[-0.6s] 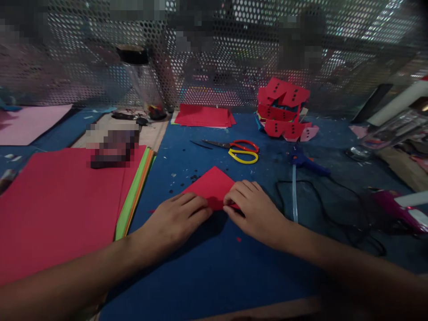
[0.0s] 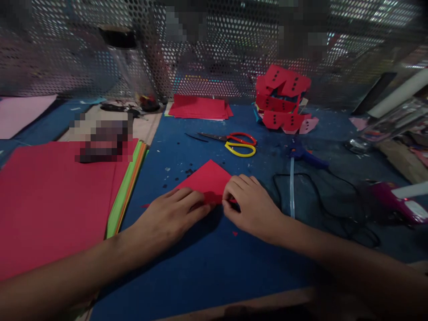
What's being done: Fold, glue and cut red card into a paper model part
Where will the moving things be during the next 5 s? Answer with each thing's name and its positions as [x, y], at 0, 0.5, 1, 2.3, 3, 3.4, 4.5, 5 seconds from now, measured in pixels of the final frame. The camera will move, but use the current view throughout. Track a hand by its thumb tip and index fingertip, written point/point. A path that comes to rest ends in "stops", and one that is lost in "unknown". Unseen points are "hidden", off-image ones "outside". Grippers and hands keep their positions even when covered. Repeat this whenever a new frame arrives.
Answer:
left hand: [198, 211]/[213, 207] [198, 211]/[211, 208] [198, 210]/[216, 205] [195, 211]/[217, 204] [198, 211]/[213, 207] [197, 212]/[211, 207] [184, 215]/[196, 210] [165, 217]/[178, 212]
right hand: [228, 199]/[228, 202] [228, 200]/[229, 202] [238, 199]/[238, 202] [261, 194]/[261, 198] [232, 200]/[232, 202] stops

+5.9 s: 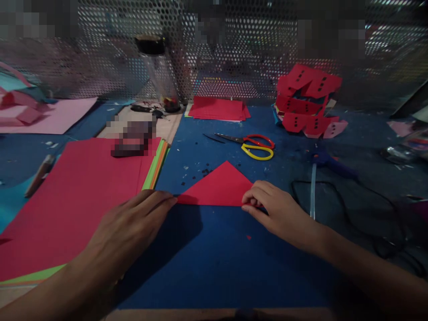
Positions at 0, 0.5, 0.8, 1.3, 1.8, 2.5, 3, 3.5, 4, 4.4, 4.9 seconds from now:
left hand: [161, 215]/[179, 205] [200, 209]/[209, 205] [202, 208]/[206, 208] [203, 204]/[205, 204] [205, 196]/[203, 197] [200, 208]/[216, 202] [213, 217]/[222, 203] [213, 219]/[222, 206] [213, 220]/[227, 203] stops
right hand: [246, 206]/[246, 206] [244, 206]/[244, 205] [243, 205]/[244, 205] [244, 204]/[246, 206] [244, 198]/[251, 199] [249, 195]/[253, 197] [245, 197]/[243, 200] [234, 198]/[233, 200] [259, 199]/[259, 202] [275, 200]/[274, 203] [286, 199]/[286, 202]

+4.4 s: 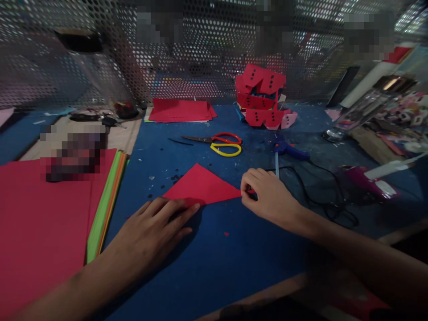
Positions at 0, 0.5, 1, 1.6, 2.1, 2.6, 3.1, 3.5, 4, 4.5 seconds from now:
left hand: [189, 227]/[200, 206] [189, 229]/[200, 206] [190, 222]/[199, 207] [199, 200]/[200, 201] [197, 200]/[199, 203] [191, 203]/[195, 205] [184, 206]/[185, 208] [176, 207]/[179, 210] [162, 208]/[162, 211] [152, 210]/[152, 213]
right hand: [248, 192]/[247, 195] [257, 189]/[257, 192] [225, 197]/[224, 199] [218, 199]/[218, 200] stops

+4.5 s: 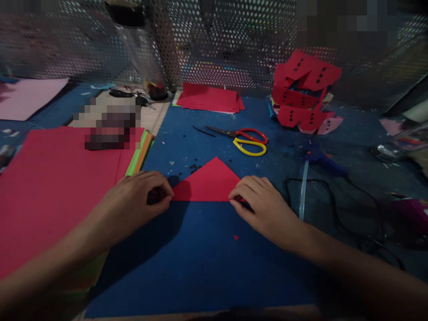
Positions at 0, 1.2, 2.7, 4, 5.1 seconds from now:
red triangular card: [215, 182] [215, 182] [220, 181] [219, 184] [221, 210]
left hand: [168, 194]/[167, 197] [176, 198]/[182, 199] [169, 191]/[177, 190] [208, 184]/[192, 194] [209, 189]/[216, 193]
right hand: [235, 200]/[232, 202] [232, 201]/[232, 202] [246, 195]/[242, 199] [256, 178]/[263, 153] [240, 185]/[237, 183]

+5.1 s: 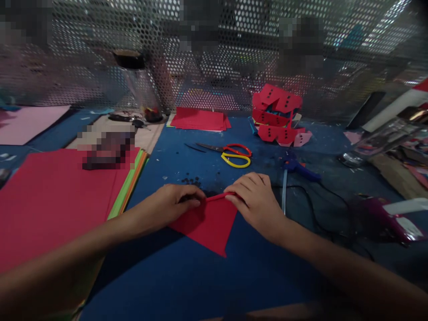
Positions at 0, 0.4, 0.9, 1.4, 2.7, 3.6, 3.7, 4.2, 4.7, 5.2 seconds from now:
red triangular card: [211, 219] [212, 218] [208, 205] [207, 211] [207, 204] stops
left hand: [199, 200]/[207, 203] [199, 197]/[203, 199] [196, 187]/[197, 191] [198, 194]/[201, 197] [201, 211]/[197, 215] [200, 221]/[207, 202] [201, 227]/[210, 209] [204, 235]/[210, 211] stops
right hand: [227, 195]/[225, 193] [229, 194]/[228, 197] [231, 210]/[216, 201] [224, 220]/[218, 218] [218, 213]/[219, 209] [219, 207]/[221, 209] [219, 207]/[221, 208] [219, 207]/[223, 210] stops

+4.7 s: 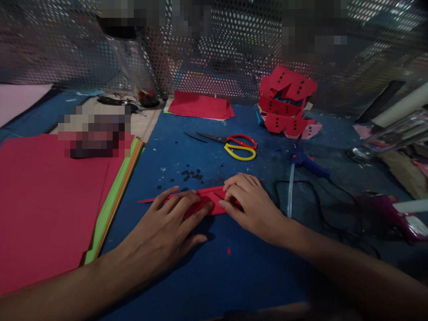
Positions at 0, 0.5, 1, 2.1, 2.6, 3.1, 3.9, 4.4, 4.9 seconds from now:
left hand: [206, 233]/[213, 206] [206, 234]/[212, 206] [207, 234]/[212, 208] [201, 209]/[206, 208] [195, 214]/[209, 212] [188, 221]/[211, 215] [200, 222]/[209, 216] [205, 213]/[210, 215] [206, 211]/[210, 210]
right hand: [222, 202]/[229, 205] [221, 202]/[228, 204] [221, 206]/[224, 203] [219, 211]/[220, 210] [220, 209]/[220, 209] [222, 211]/[221, 209] [242, 211]/[222, 209] [227, 207]/[222, 209] [226, 209]/[223, 208]

